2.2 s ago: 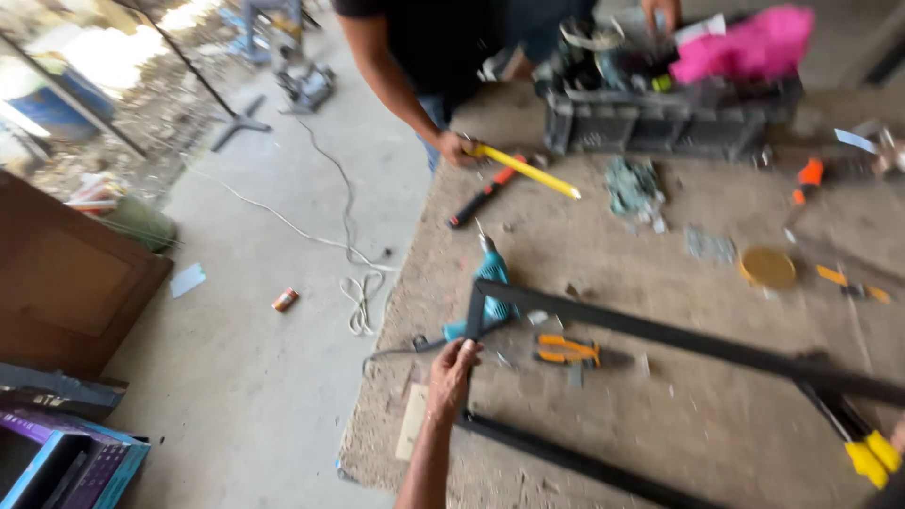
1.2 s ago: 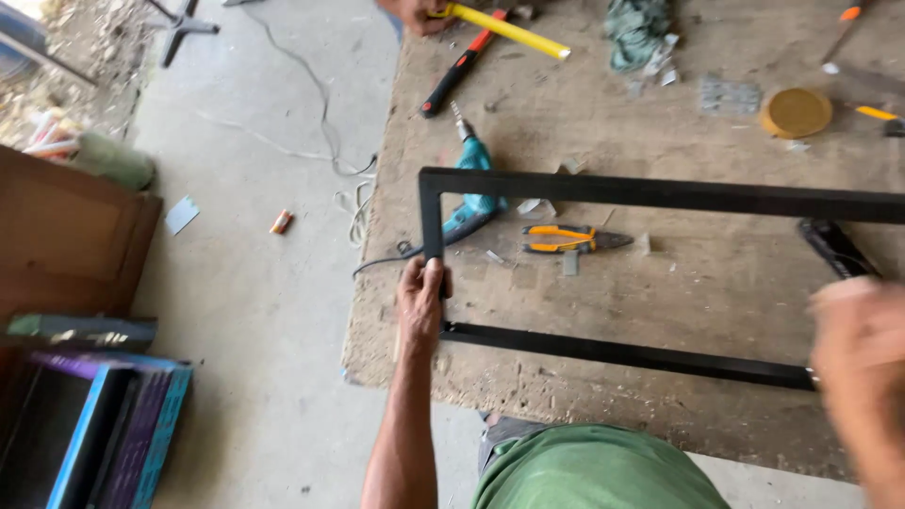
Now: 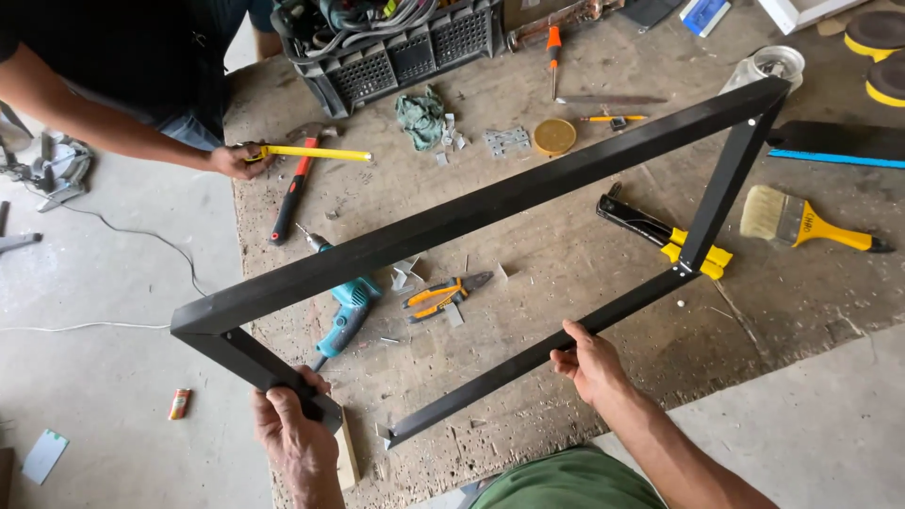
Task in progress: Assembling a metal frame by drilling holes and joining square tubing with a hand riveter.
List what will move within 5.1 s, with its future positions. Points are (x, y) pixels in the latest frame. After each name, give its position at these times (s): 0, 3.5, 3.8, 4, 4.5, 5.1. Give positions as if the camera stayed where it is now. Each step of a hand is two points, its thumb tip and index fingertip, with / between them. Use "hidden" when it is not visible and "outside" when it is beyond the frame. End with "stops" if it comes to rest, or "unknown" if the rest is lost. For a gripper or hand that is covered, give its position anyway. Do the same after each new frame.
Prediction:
black U-shaped metal frame: (495, 202) (408, 249) (405, 216) (409, 218) (391, 221) (426, 264)
right hand: (565, 325)/(565, 327) (580, 135)/(578, 111) (610, 112)/(610, 83) (603, 112)/(603, 78) (612, 131)/(600, 79) (575, 336)/(566, 312)

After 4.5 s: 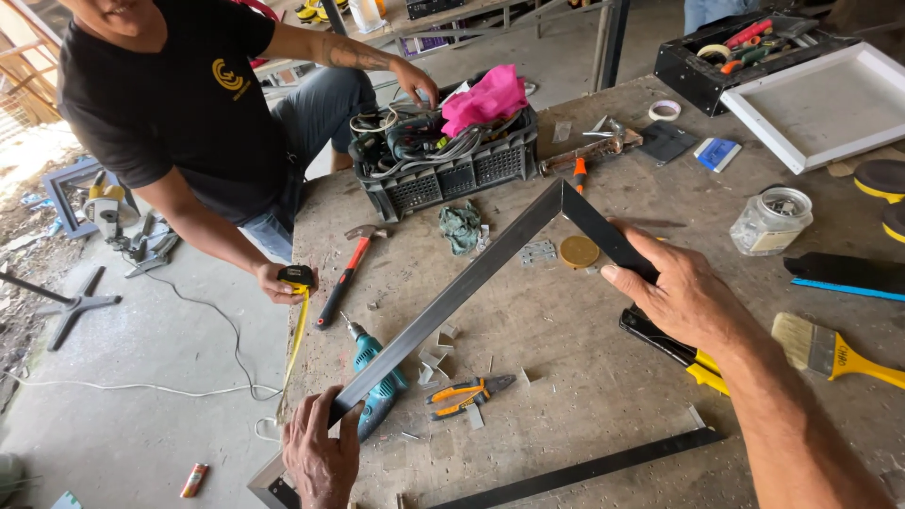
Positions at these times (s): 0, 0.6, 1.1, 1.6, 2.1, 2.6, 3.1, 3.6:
black U-shaped metal frame: (424, 325) (448, 366) (524, 408) (532, 406) (529, 397) (525, 413) (527, 409) (512, 406)
black mitred tube with corner brackets: (580, 471) (580, 471) (580, 471) (580, 471) outside outside outside outside
left hand: (357, 406)/(340, 389) (386, 438)/(368, 421) (472, 432)/(460, 419) (478, 448)/(464, 416) (534, 501)/(534, 482) outside outside outside
right hand: (611, 268)/(601, 226) (592, 451)/(585, 424) (607, 458)/(610, 428) (586, 399)/(574, 377) (581, 393)/(571, 369) (583, 404)/(572, 384) (575, 407)/(570, 384) (691, 446)/(729, 416)

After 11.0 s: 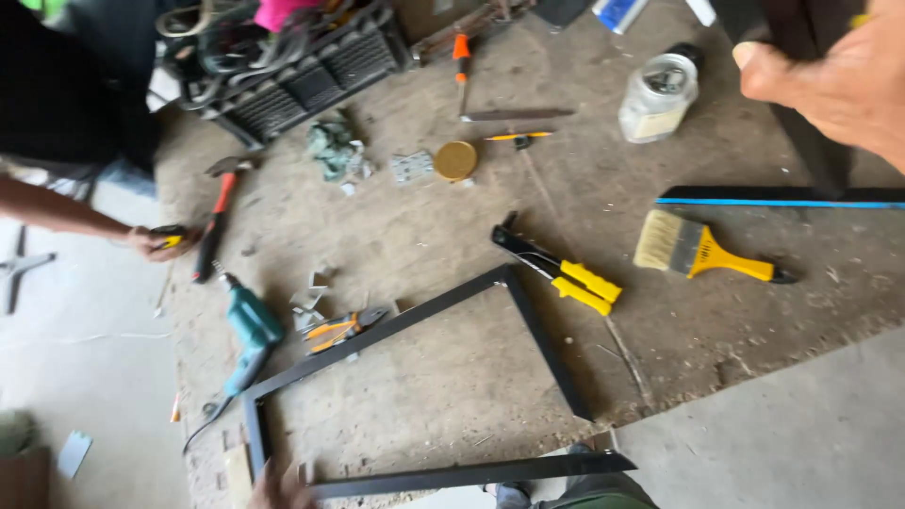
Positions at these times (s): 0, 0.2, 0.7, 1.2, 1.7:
black square tube: (792, 99) (577, 178) (94, 306) outside outside
black square tube: (820, 99) (594, 163) (376, 188) (410, 177) (384, 181)
left hand: (319, 461)/(290, 433) (506, 374)/(432, 286) (237, 343)/(204, 328) (64, 424)/(60, 427) (65, 422)/(50, 424)
right hand: (744, 54)/(780, 48) (555, 104)/(600, 57) (300, 182)/(354, 109) (349, 110)/(384, 100) (334, 101)/(353, 42)

